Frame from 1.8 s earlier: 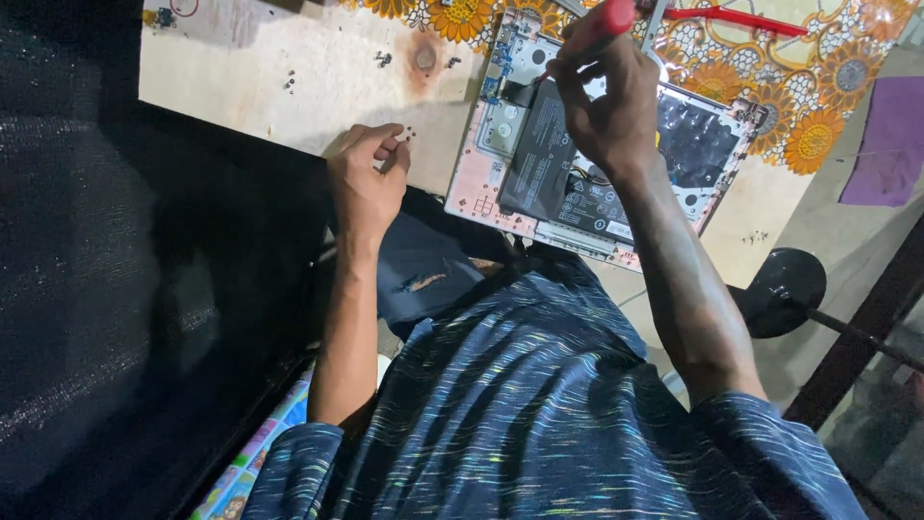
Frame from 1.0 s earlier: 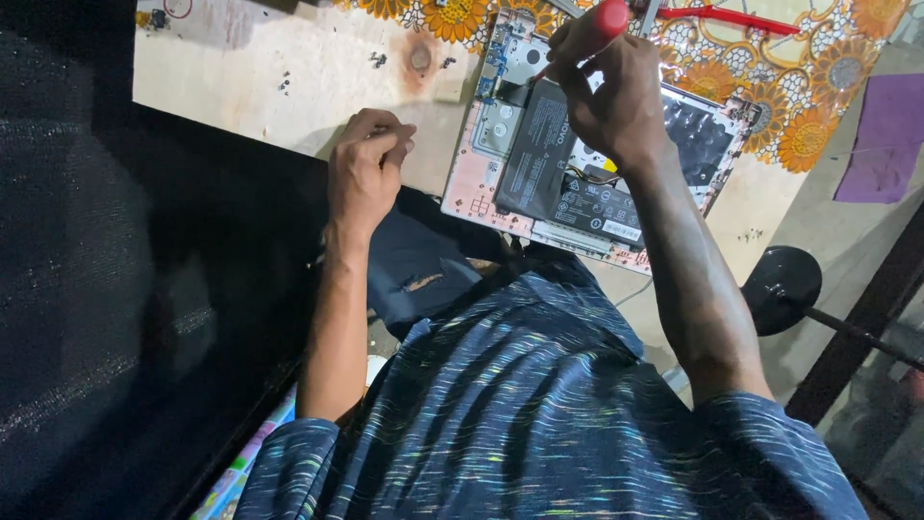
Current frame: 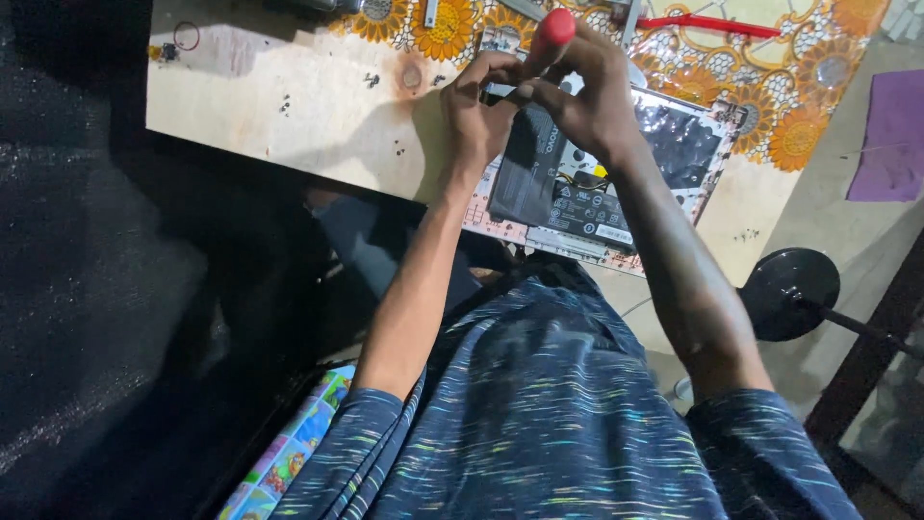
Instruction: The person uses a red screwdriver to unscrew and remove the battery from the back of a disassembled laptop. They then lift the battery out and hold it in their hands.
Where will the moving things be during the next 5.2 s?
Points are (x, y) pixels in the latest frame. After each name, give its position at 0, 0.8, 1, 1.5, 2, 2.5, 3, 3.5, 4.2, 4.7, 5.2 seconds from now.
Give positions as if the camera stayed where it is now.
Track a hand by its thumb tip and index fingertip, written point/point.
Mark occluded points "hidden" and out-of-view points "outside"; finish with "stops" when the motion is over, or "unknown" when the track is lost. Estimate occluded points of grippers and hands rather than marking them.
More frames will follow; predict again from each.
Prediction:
red-handled screwdriver: (546, 46) (549, 31) (555, 49) (544, 31) (557, 29) (560, 52) (572, 60) (573, 47) (594, 46) (645, 106) (629, 139)
left hand: (527, 81)/(524, 65) (517, 107)/(500, 56) (519, 107)/(506, 81) (527, 97)/(514, 80) (528, 105)/(509, 79) (520, 106)/(515, 93) (516, 98)/(516, 90) (519, 100)/(517, 81) (515, 95)/(518, 84) (460, 132)/(468, 108) (375, 160)/(382, 150)
right hand: (514, 82)/(526, 72) (528, 77)/(518, 58) (523, 77)/(522, 75) (524, 82)/(521, 62) (516, 72)/(524, 55) (527, 74)/(522, 68) (521, 80)/(524, 75) (535, 76)/(533, 65) (542, 75)/(541, 57) (581, 121)/(579, 114) (566, 154)/(569, 144)

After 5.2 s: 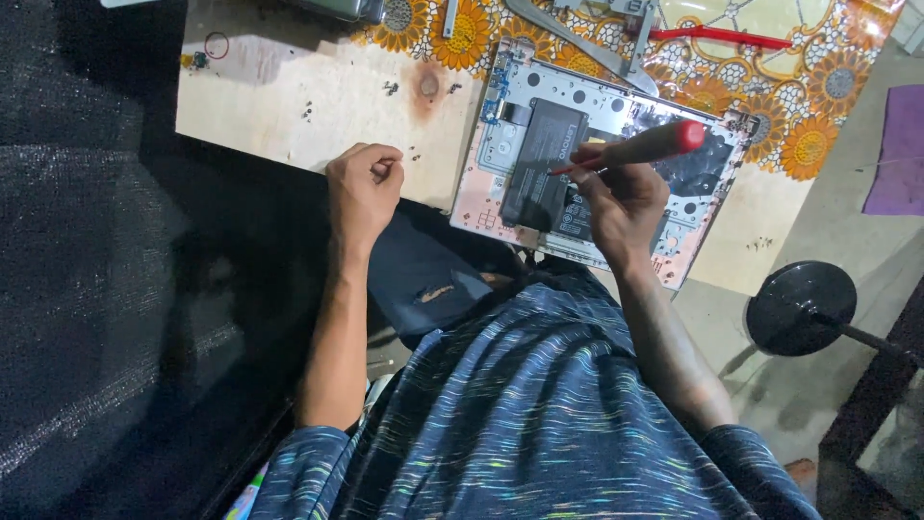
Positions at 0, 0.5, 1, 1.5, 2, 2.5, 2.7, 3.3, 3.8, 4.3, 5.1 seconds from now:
red-handled screwdriver: (640, 147) (639, 152) (607, 205) (590, 221) (570, 220) (525, 252) (512, 255) (491, 245) (508, 225) stops
left hand: (392, 167)/(399, 157) (398, 160)/(405, 153) (402, 162)/(405, 152) (399, 158)/(407, 152) (397, 158)/(402, 148) (471, 222)/(488, 209) (500, 253)/(545, 256) (478, 258)/(512, 263) (530, 240)/(524, 211) (511, 248)/(538, 250) (517, 250)/(540, 219)
right hand: (578, 162)/(581, 152) (578, 172)/(580, 159) (558, 228)/(565, 210) (549, 234)/(555, 223) (531, 229)/(537, 223) (512, 254)/(502, 237) (528, 246)/(520, 230) (496, 241)/(498, 240) (499, 245)/(500, 230) (507, 243)/(514, 234) (514, 228)/(510, 225)

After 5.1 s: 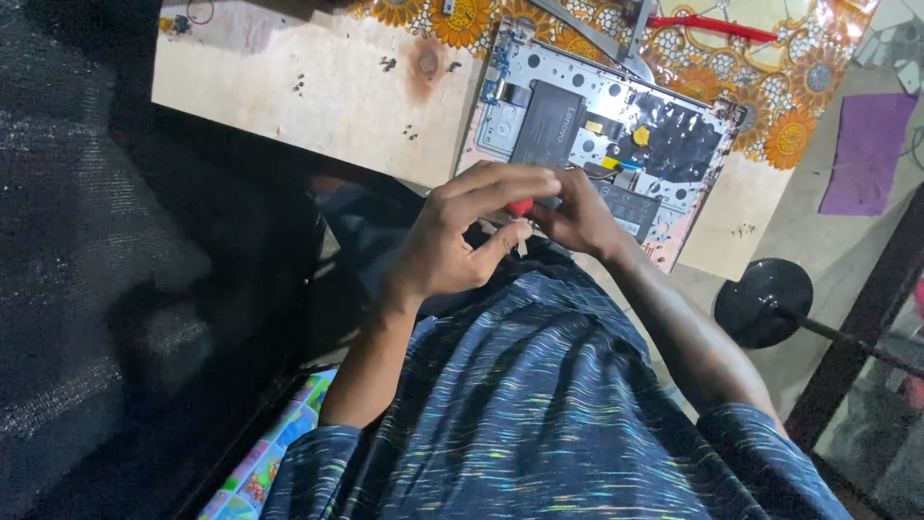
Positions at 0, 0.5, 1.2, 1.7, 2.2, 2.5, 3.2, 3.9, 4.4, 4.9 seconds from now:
red-handled screwdriver: (520, 207) (527, 200) (519, 201) (518, 212) (521, 217) (522, 215) (532, 215) (525, 211) (566, 216) (585, 220)
left hand: (535, 220)/(562, 185) (519, 209)/(543, 189) (528, 225)/(538, 203) (531, 226)/(539, 204) (543, 232)/(550, 199) (542, 233)/(550, 194) (545, 229)/(555, 194) (546, 226)/(554, 188) (495, 225)/(495, 212) (502, 213)/(506, 205)
right hand: (518, 207)/(513, 204) (512, 211)/(507, 206) (515, 204)/(503, 194) (511, 211)/(498, 198) (505, 213)/(502, 197) (511, 216)/(505, 198) (511, 214)/(504, 199) (510, 215)/(506, 201) (525, 217)/(525, 215) (535, 217)/(536, 205)

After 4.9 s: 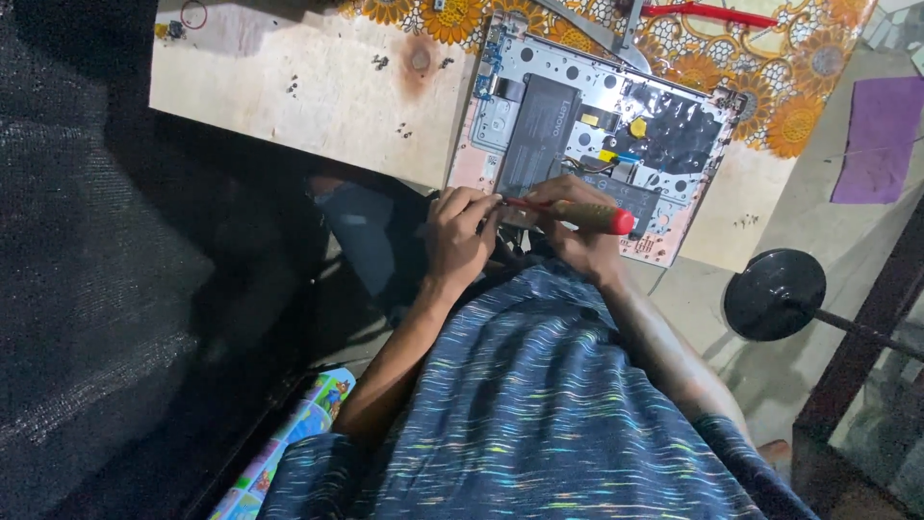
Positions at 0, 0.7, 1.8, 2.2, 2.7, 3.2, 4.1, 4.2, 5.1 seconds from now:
red-handled screwdriver: (580, 215) (602, 218) (615, 227) (618, 227) (616, 229) (616, 229) (632, 233) stops
left hand: (498, 210)/(501, 201) (505, 206)/(508, 207) (401, 149)/(399, 137) (419, 139)/(399, 117) (411, 134)/(407, 120) (414, 134)/(419, 123) (401, 139)/(423, 126) (404, 134)/(424, 128) (404, 129)/(418, 135)
right hand: (529, 213)/(531, 201) (547, 206)/(551, 200) (557, 213)/(565, 208) (557, 213)/(565, 207) (561, 212)/(567, 208) (562, 214)/(568, 208) (573, 213)/(582, 208) stops

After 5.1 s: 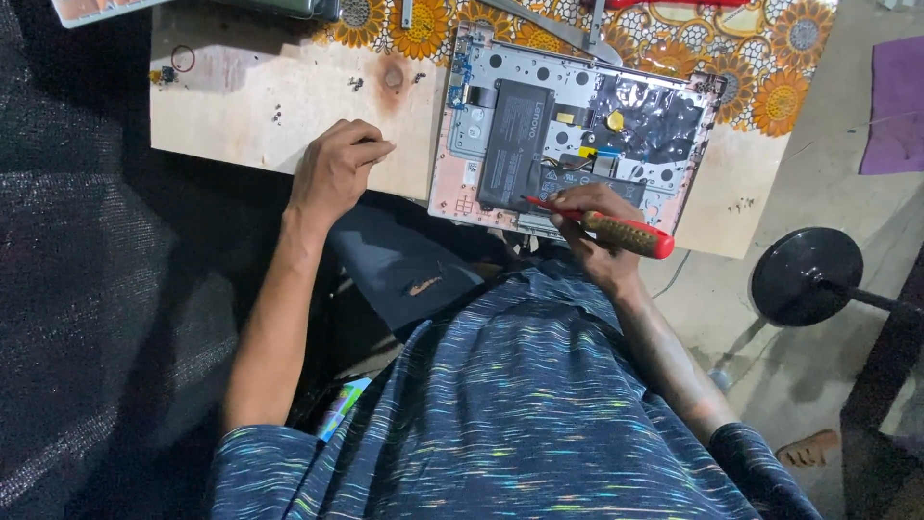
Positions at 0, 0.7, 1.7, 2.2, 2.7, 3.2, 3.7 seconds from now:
red-handled screwdriver: (608, 227) (618, 226) (605, 204) (620, 217) (707, 217) (805, 169) (707, 243)
black L-shaped laptop battery: (517, 168) (517, 168) (517, 168) (530, 173) (536, 181) (492, 158) (451, 149)
left hand: (381, 145)/(395, 149) (387, 154)/(390, 140) (510, 217)/(494, 172) (502, 195)/(492, 171) (490, 194)/(489, 176) (449, 177)/(444, 156) (396, 181)/(422, 139)
right hand: (551, 215)/(557, 208) (560, 213)/(567, 208) (609, 219)/(621, 229) (609, 226)/(625, 235) (653, 205)/(678, 234) (667, 201)/(669, 180) (601, 262)/(598, 246)

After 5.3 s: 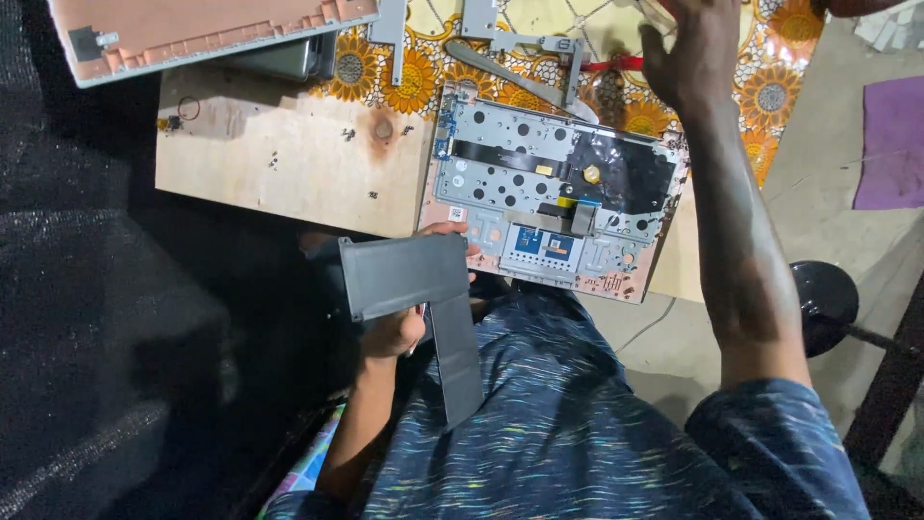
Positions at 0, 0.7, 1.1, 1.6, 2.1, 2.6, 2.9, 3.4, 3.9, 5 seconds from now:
red-handled screwdriver: (653, 12) (572, 115) (572, 115) (572, 115) (572, 115) (572, 115) (572, 115) hidden hidden hidden
black L-shaped laptop battery: (436, 283) (364, 312) (416, 286) (443, 300) (428, 323) (357, 294) (379, 257) (342, 297) (332, 303) (397, 238)
red toothbrush: (618, 64) (556, 149) (430, 332) (399, 404) (404, 448) (407, 475) (422, 436) (359, 451) (380, 492) (431, 466)
left hand: (405, 334)/(450, 230) (297, 327)/(384, 240) (398, 305)/(386, 290) (387, 285)/(377, 322) (397, 324)/(426, 290) (279, 262)/(337, 229) (288, 283)/(295, 257) (268, 281)/(330, 219) (305, 275)/(338, 220) (377, 250)/(387, 228)
right hand: (637, 40)/(644, 11) (644, 94)/(643, 94) (643, 206)/(620, 192) (548, 334)/(533, 333) (509, 409)/(482, 393) (509, 438)/(484, 419) (560, 423)/(512, 372) (506, 382)/(469, 372) (485, 423)/(473, 422) (513, 421)/(479, 332)

